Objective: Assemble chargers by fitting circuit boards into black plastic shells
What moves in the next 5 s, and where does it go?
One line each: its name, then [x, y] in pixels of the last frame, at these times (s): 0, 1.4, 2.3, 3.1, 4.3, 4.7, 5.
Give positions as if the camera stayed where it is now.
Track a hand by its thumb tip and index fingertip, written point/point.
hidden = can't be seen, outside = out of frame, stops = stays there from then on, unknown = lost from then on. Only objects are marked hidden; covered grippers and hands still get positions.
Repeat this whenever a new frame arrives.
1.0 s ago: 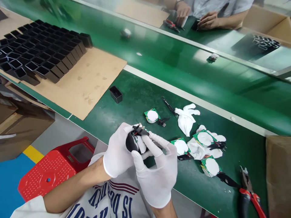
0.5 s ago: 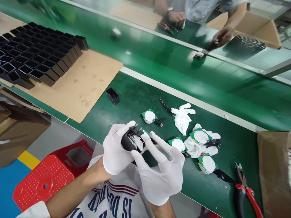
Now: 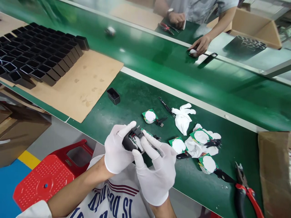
black plastic shell: [132, 142] [131, 147] [93, 123] [76, 96] [75, 107] [73, 108] [73, 109]
green circuit board with white pad and plug: [138, 140] [138, 145] [99, 118] hidden [77, 105] [75, 102] [74, 103]
left hand: [139, 138]/[133, 123] [147, 150]/[139, 130] [103, 119]/[99, 110] [71, 114]/[48, 99] [87, 112]/[73, 100] [84, 108]/[76, 101] [81, 107]/[74, 101]
right hand: [136, 146]/[141, 138] [140, 152]/[143, 157] [98, 129]/[89, 120] [82, 99]/[73, 86] [79, 103]/[69, 87] [74, 107]/[67, 102] [74, 107]/[67, 103]

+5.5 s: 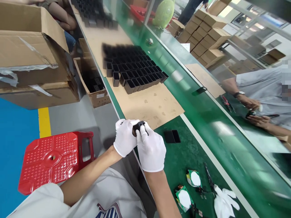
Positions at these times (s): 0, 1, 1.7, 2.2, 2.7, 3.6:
black plastic shell: [137, 129] [146, 124] stops
left hand: [138, 128]/[140, 123] [125, 134]/[125, 130] [134, 132]/[135, 126] [135, 122]/[140, 113] [147, 130]/[146, 117] [147, 125]/[147, 119]
right hand: [139, 131]/[138, 125] [149, 125]/[147, 122] [148, 127]/[147, 123] [150, 126]/[149, 120] [151, 125]/[149, 122] [150, 124]/[148, 123]

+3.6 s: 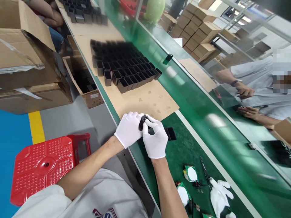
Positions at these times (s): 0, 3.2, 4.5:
black plastic shell: [143, 123] [150, 131] [141, 131]
left hand: [143, 124]/[142, 117] [146, 120]/[150, 121] [143, 129]/[144, 122]
right hand: [145, 123]/[143, 122] [151, 129]/[151, 123] [138, 126]/[139, 125]

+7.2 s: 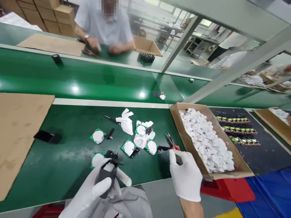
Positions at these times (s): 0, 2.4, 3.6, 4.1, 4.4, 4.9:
black plastic shell: [106, 179] hidden [72, 145] stops
green circuit board with white pad and plug: [112, 163] [162, 129] hidden hidden hidden hidden
red-handled pliers: [174, 147] [175, 141] hidden hidden hidden hidden
right hand: [169, 151]/[169, 154] [175, 142]/[186, 154] unknown

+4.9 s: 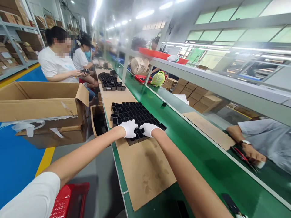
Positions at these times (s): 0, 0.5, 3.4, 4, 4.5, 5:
bunch of black plastic shells: [137, 134] [142, 142] [175, 210] stops
left hand: [136, 134]/[136, 129] [142, 142]/[141, 137] unknown
right hand: [139, 133]/[140, 130] [142, 142]/[143, 138] unknown

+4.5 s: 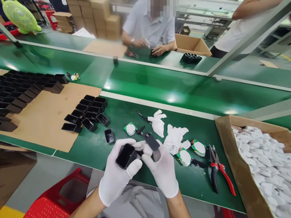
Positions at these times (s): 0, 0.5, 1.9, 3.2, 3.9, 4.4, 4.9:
green circuit board with white pad and plug: [149, 148] [169, 167] hidden [135, 160] [133, 160] [132, 164] [131, 165]
black plastic shell: [126, 156] [129, 159] [134, 163] [128, 158] [127, 159] [128, 162] [129, 165]
left hand: [143, 158]/[134, 144] [150, 175]/[129, 146] [136, 175]/[134, 144] [136, 170]/[134, 141] [135, 169]/[133, 142] [139, 179]/[133, 146] [139, 176]/[132, 148]
right hand: [142, 150]/[143, 142] [166, 178]/[160, 148] unknown

